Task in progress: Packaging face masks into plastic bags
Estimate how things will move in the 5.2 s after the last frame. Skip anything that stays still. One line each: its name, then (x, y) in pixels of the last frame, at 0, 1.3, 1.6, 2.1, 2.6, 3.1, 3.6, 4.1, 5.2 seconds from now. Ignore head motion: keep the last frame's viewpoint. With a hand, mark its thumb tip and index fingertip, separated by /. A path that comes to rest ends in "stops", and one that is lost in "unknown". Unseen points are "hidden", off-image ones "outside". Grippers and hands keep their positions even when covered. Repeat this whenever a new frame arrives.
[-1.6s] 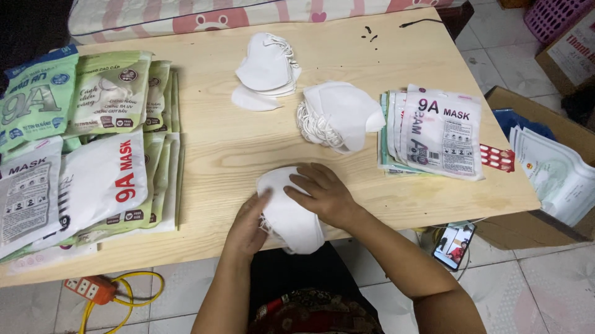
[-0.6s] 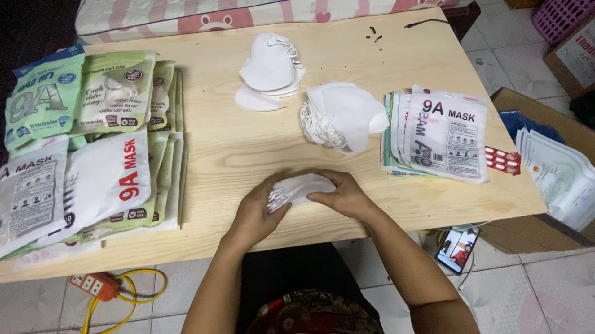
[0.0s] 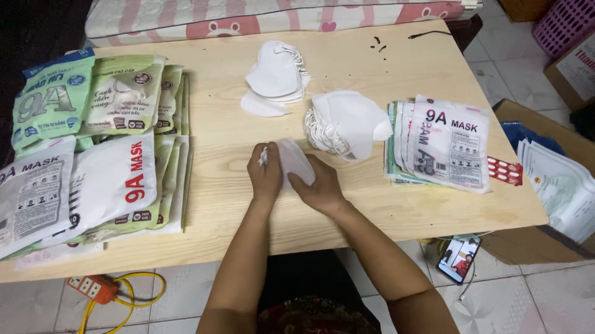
stack of white face masks: (292, 163) (279, 164) (279, 164) (280, 165) (280, 164) (282, 164) (283, 164) stops
left hand: (271, 143)/(276, 148) (259, 134)/(271, 150) (257, 133)/(271, 150) (256, 136)/(268, 149) (257, 134)/(270, 147) (257, 136)/(268, 148) (259, 131)/(269, 145) (262, 131)/(273, 146) (266, 135)/(273, 150)
right hand: (291, 177)/(294, 159) (296, 167)/(291, 153) (298, 164)/(295, 146) (288, 176)/(291, 149) (298, 159)/(287, 147) (288, 177)/(287, 155) (293, 172)/(289, 149) (299, 166)/(288, 151) (302, 161)/(294, 148)

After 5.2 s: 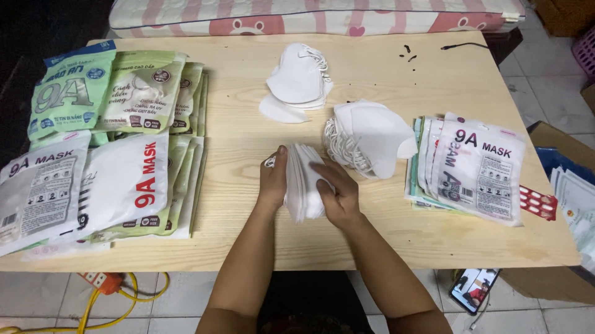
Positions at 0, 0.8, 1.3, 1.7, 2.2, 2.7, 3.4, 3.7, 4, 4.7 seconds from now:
stack of white face masks: (304, 182) (305, 181) (305, 181) (306, 182) (309, 186) (323, 201) (268, 206) (251, 203) (220, 217) (141, 263)
plastic bag with purple 9A MASK lettering: (480, 168) (480, 168) (480, 168) (480, 168) (480, 168) (480, 168) (480, 168) (476, 162) (480, 170) (299, 214)
left hand: (284, 146)/(290, 162) (285, 148)/(291, 163) (287, 144)/(293, 162) (287, 147)/(293, 162) (296, 153)/(295, 165) (257, 202)/(270, 185) (281, 218)/(272, 205) (274, 206)/(263, 205) (238, 225)/(223, 197) (174, 262)/(136, 233)
right hand: (321, 181)/(313, 166) (314, 189)/(308, 176) (308, 193)/(309, 173) (312, 198)/(310, 168) (316, 187)/(336, 150) (348, 198)/(351, 184) (495, 229)/(493, 203) (498, 218)/(494, 204) (524, 209)/(515, 193) (258, 212)/(262, 179)

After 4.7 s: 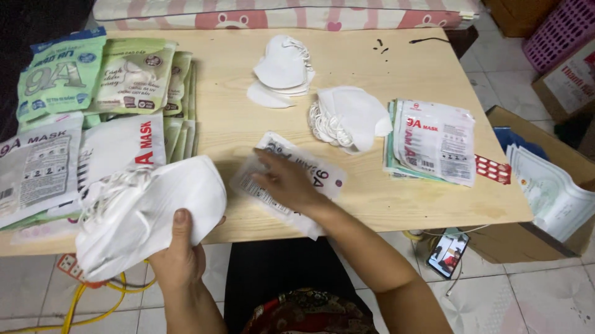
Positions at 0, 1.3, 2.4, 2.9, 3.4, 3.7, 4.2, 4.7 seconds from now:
stack of white face masks: (151, 215) (356, 201) (341, 197) (329, 192) (335, 187) (315, 183) (315, 189) (306, 194)
plastic bag with purple 9A MASK lettering: (290, 183) (280, 177) (288, 178) (294, 173) (295, 168) (293, 180) (296, 184) (305, 204)
left hand: (182, 212)/(143, 191) (318, 200)/(311, 190) (318, 200)/(315, 195) (328, 204)/(328, 196) (324, 206)/(327, 195) (324, 205)/(326, 195) (326, 208)/(327, 202) (346, 217)/(342, 206)
right hand: (253, 178)/(255, 150) (372, 217)/(375, 200) (348, 206)/(351, 197) (331, 206)/(334, 196) (337, 196)/(339, 189) (329, 197)/(331, 191) (339, 206)/(336, 206) (330, 218)/(333, 213)

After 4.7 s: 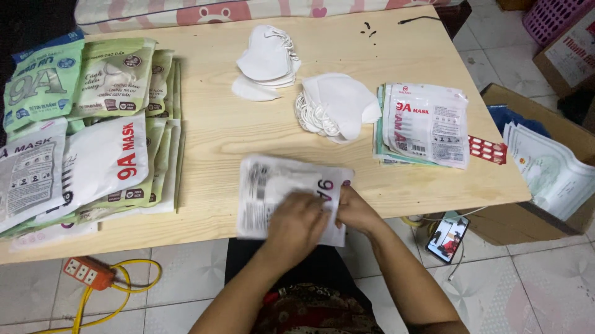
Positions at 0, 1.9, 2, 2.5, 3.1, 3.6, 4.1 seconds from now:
stack of white face masks: (293, 190) outside outside (31, 74) (65, 73) (68, 73) (71, 73)
plastic bag with purple 9A MASK lettering: (294, 199) outside outside (53, 73) (82, 75) (87, 72) (87, 72)
left hand: (330, 212)/(326, 200) (32, 222)/outside (2, 212)/outside (15, 94)/outside (37, 87)/(30, 75) (20, 2)/outside (273, 121)/(268, 110)

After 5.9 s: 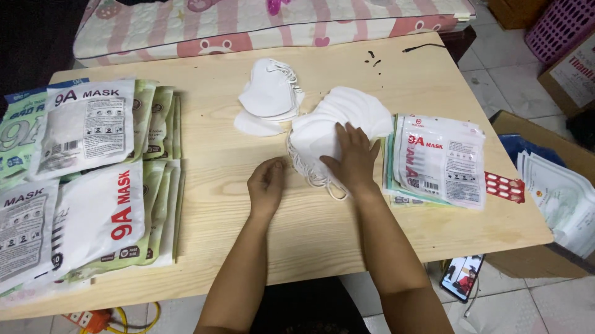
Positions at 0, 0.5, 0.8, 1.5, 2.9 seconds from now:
single white face mask: (321, 154) (321, 180) (292, 187) (289, 189) (289, 196)
single white face mask: hidden hidden (315, 151) (329, 157) (294, 183)
left hand: (278, 164)/(281, 159) (293, 169)/(290, 154) (274, 163)/(280, 155) stops
right hand: (322, 159)/(337, 125) (326, 160)/(329, 152) (323, 144)/(322, 140) (348, 140)/(351, 135) (330, 145)/(341, 131)

